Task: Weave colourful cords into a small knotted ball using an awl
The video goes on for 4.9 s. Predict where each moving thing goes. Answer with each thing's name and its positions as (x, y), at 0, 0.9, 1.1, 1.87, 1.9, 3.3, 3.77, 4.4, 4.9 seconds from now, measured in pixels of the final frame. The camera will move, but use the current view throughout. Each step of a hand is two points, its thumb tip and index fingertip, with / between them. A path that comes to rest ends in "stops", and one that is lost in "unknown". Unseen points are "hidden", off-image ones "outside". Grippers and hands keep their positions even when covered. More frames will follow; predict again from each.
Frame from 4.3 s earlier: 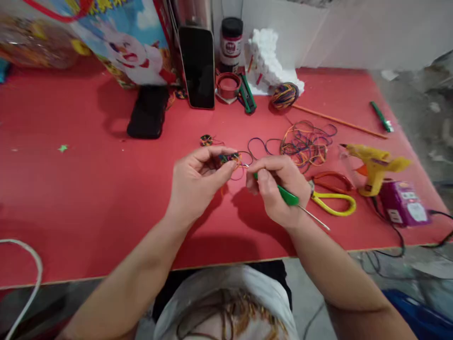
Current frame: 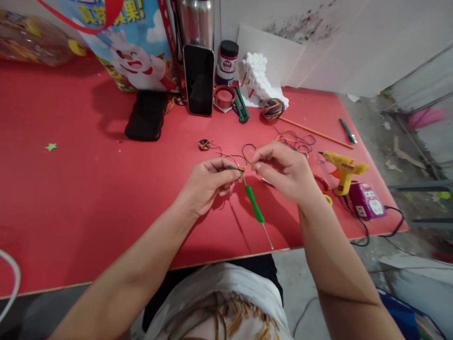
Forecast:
small multicoloured cord knot with loose ends: (234, 170) (228, 162) (227, 162) (230, 168) (230, 168) (234, 165) (233, 163) (238, 163) (245, 168)
green-handled awl: (254, 204) (263, 191) (266, 190) (284, 186) (286, 185) (283, 175) (281, 195) (281, 177) (274, 175)
left hand: (246, 174)/(239, 171) (235, 166)/(233, 162) (233, 164)/(233, 160) (236, 173)/(238, 170) (237, 174)/(238, 171) (244, 169)/(241, 165) (242, 166)/(241, 161) (243, 169)/(243, 147) (255, 178)/(253, 152)
right hand: (256, 165)/(254, 166) (245, 180)/(241, 173) (248, 180)/(241, 171) (257, 176)/(248, 177) (257, 175)/(249, 178) (262, 169)/(248, 169) (260, 187)/(247, 187) (260, 162)/(253, 167) (251, 167)/(250, 171)

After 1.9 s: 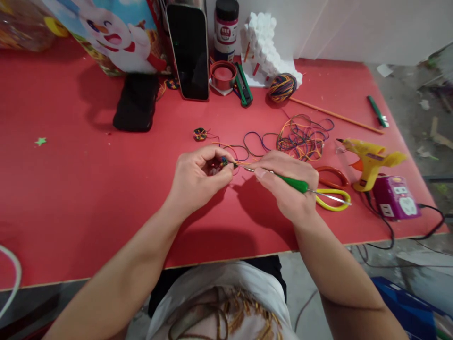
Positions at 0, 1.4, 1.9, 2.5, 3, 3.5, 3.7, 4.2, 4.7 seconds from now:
small multicoloured cord knot with loose ends: (225, 161) (228, 159) (227, 156) (232, 156) (241, 161) (240, 165) (240, 169) (236, 162) (236, 159)
green-handled awl: (293, 183) (290, 171) (284, 198) (287, 173) (278, 170) (277, 168) (270, 170) (267, 172) (278, 172)
left hand: (233, 168)/(235, 165) (239, 163)/(236, 158) (238, 160)/(237, 153) (239, 163)/(239, 136) (253, 174)/(252, 142) (239, 162)/(235, 158) (242, 163)/(235, 163) (239, 157)/(235, 150) (240, 164)/(247, 147)
right hand: (257, 171)/(246, 174) (262, 163)/(245, 163) (257, 187)/(241, 187) (259, 154)/(252, 161) (249, 161)/(248, 165) (249, 157)/(246, 167) (242, 164)/(243, 168) (238, 169)/(241, 169) (249, 160)/(248, 167)

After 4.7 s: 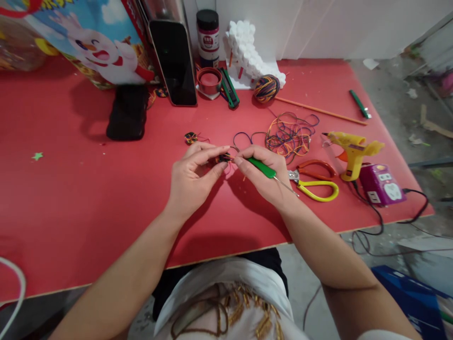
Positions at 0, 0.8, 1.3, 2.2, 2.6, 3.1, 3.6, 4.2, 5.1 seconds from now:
small multicoloured cord knot with loose ends: (223, 159) (219, 155) (224, 160) (223, 160) (224, 164) (234, 169) (241, 178) (230, 168) (233, 164)
green-handled awl: (263, 168) (265, 167) (252, 179) (256, 181) (259, 177) (260, 174) (265, 172) (276, 155) (266, 161)
left hand: (227, 164)/(232, 147) (222, 161)/(224, 143) (226, 164)/(226, 141) (226, 165)/(231, 148) (226, 167)/(232, 150) (237, 171)/(236, 167) (244, 179)/(238, 179) (231, 165)/(226, 167) (229, 166)/(229, 167)
right hand: (235, 159)/(236, 166) (240, 161)/(238, 153) (234, 169)/(228, 164) (235, 168)/(232, 169) (237, 163)/(234, 164) (241, 160)/(236, 163) (243, 158)/(239, 161) (253, 140)/(248, 146) (241, 154)/(241, 156)

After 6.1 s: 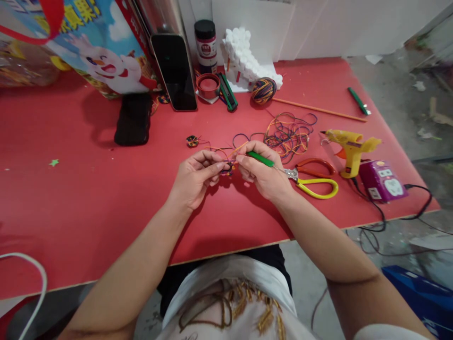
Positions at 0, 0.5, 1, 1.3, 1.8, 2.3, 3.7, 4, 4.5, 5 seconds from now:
small multicoloured cord knot with loose ends: (228, 168) (229, 173) (231, 172) (229, 168) (223, 162) (220, 160) (226, 167) (225, 169) (223, 170) (226, 166)
green-handled awl: (261, 160) (254, 164) (256, 162) (262, 160) (257, 170) (245, 172) (246, 179) stops
left hand: (229, 165)/(220, 161) (239, 172)/(227, 169) (236, 169)/(227, 167) (232, 165)/(223, 166) (225, 162)/(212, 163) (219, 160)/(207, 158) (224, 162)/(224, 163) stops
right hand: (237, 155)/(241, 157) (226, 165)/(228, 160) (229, 162)/(229, 160) (234, 157)/(234, 155) (229, 172)/(228, 167) (249, 167)/(232, 155) (230, 160)/(232, 159) (224, 169)/(224, 165) (220, 168)/(226, 165) (236, 151)/(242, 154)

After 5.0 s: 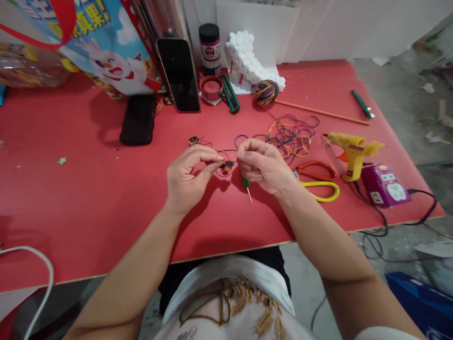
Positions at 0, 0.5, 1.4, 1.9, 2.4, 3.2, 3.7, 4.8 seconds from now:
small multicoloured cord knot with loose ends: (226, 167) (234, 157) (220, 168) (221, 166) (225, 166) (222, 166) (226, 168) (227, 171)
left hand: (223, 161)/(223, 162) (225, 165)/(227, 166) (219, 159)/(213, 159) (212, 157)/(207, 160) (225, 167)/(216, 161) (223, 168)/(218, 163) (228, 170)/(223, 168) (227, 173)/(221, 170)
right hand: (236, 153)/(242, 156) (245, 143)/(251, 148) (217, 179)/(226, 165) (224, 174)/(228, 158) (227, 163)/(228, 159) (226, 171)/(226, 162) (225, 171)/(229, 165) (226, 168)/(232, 165)

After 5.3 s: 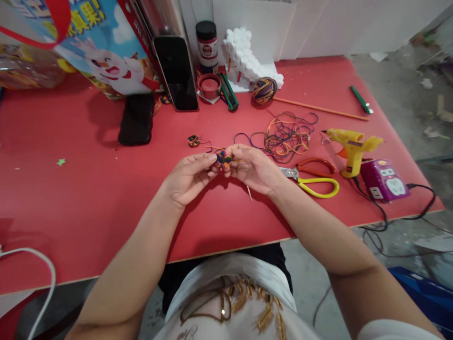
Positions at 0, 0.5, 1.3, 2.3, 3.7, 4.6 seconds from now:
small multicoloured cord knot with loose ends: (222, 160) (223, 162) (218, 158) (219, 156) (220, 158) (228, 168)
left hand: (221, 158)/(220, 161) (228, 166)/(219, 158) (223, 161)/(218, 157) (223, 161)/(215, 161) (222, 163)/(225, 165) (224, 171)/(231, 168)
right hand: (231, 153)/(229, 155) (230, 156)/(229, 154) (228, 157)/(226, 160) (230, 152)/(231, 156) (225, 166)/(220, 172) (223, 156)/(225, 159)

